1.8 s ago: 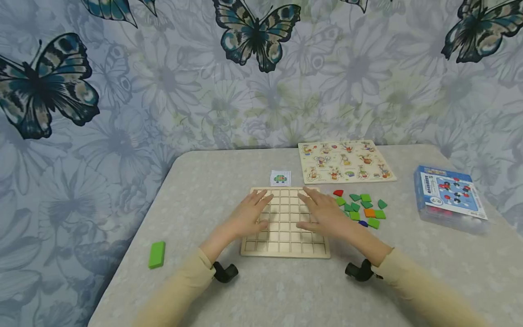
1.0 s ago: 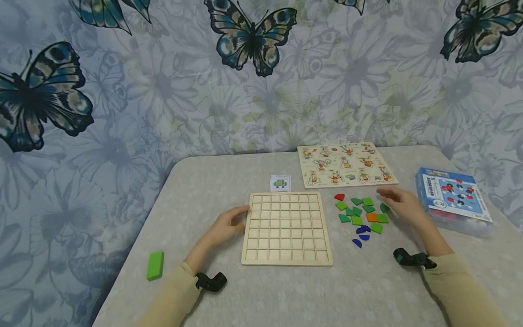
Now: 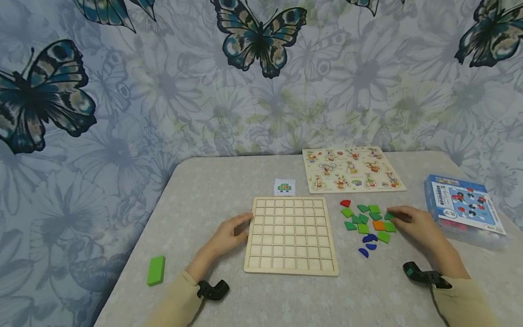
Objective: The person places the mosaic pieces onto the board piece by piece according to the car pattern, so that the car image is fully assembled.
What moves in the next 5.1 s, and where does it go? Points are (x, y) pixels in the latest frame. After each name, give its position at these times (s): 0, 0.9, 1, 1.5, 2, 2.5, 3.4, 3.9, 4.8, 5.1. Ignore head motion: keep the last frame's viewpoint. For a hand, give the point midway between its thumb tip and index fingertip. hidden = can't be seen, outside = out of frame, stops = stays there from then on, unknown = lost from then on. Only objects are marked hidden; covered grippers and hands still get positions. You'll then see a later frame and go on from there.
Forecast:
dark green quarter-circle tile: (390, 216) (346, 187) (332, 191) (291, 198) (278, 210) (278, 218) stops
right hand: (382, 214) (341, 188) (328, 190) (287, 198) (273, 209) (271, 217) (272, 220) (273, 210) (367, 192) (369, 203)

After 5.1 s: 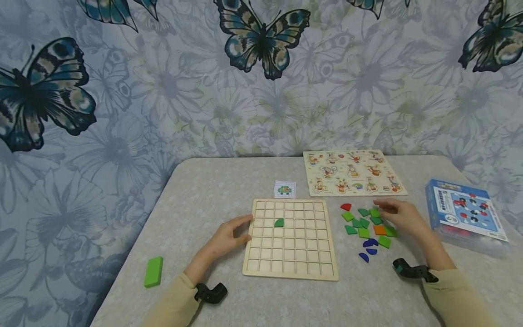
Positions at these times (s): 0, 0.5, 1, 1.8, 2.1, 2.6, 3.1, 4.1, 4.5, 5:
light green square tile: (375, 213) (375, 213) (362, 197) (319, 200) (301, 204) (289, 214) (289, 222) stops
right hand: (370, 207) (369, 210) (356, 197) (314, 199) (296, 205) (284, 215) (282, 222) (295, 205) (341, 199) (353, 209)

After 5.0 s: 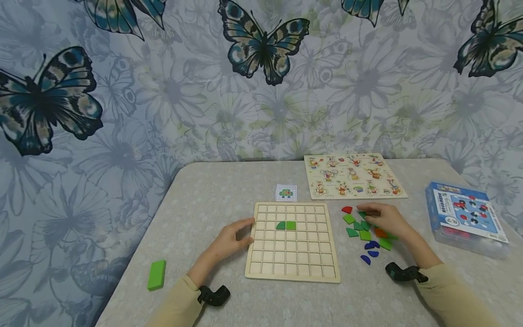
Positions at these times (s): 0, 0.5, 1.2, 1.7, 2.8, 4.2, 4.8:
dark green quarter-circle tile: (363, 213) (364, 214) (346, 203) (314, 210) (300, 226) stops
right hand: (354, 212) (356, 213) (338, 203) (305, 209) (290, 224) (344, 203) (365, 221)

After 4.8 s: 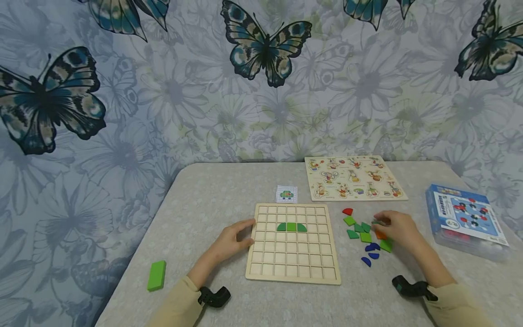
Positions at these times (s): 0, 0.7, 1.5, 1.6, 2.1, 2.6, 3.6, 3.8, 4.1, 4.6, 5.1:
dark green quarter-circle tile: (377, 224) (376, 224) (374, 223) (373, 220) (339, 211) (281, 223) (270, 236) stops
right hand: (366, 222) (370, 225) (368, 222) (367, 219) (333, 211) (276, 223) (264, 236) (264, 237) (266, 227) (322, 208) (346, 213)

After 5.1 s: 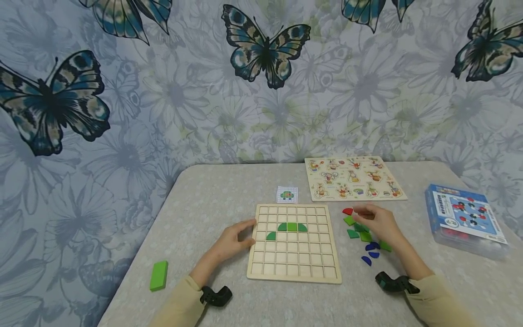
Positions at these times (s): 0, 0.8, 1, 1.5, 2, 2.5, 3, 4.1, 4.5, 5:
light green square tile: (349, 221) (350, 219) (348, 217) (321, 215) (286, 223) (281, 232) (281, 235) stops
right hand: (346, 212) (343, 220) (343, 217) (314, 215) (279, 223) (274, 232) (273, 235) (325, 214) (372, 219) (376, 232)

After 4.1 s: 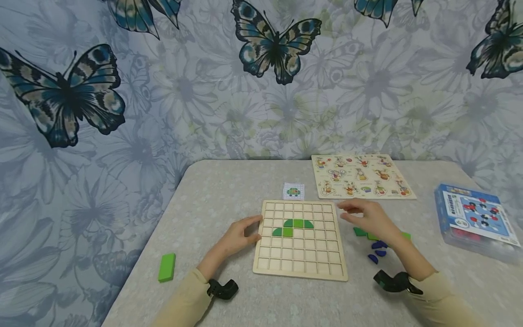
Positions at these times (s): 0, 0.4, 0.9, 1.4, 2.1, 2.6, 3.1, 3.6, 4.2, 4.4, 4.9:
orange square tile: (393, 235) (393, 235) (392, 233) (393, 233) (382, 218) (330, 213) (303, 223) (298, 231) stops
right hand: (332, 212) (379, 218) (383, 231) (383, 233) (372, 218) (321, 212) (293, 223) (287, 231) (287, 233) (294, 224) (341, 199)

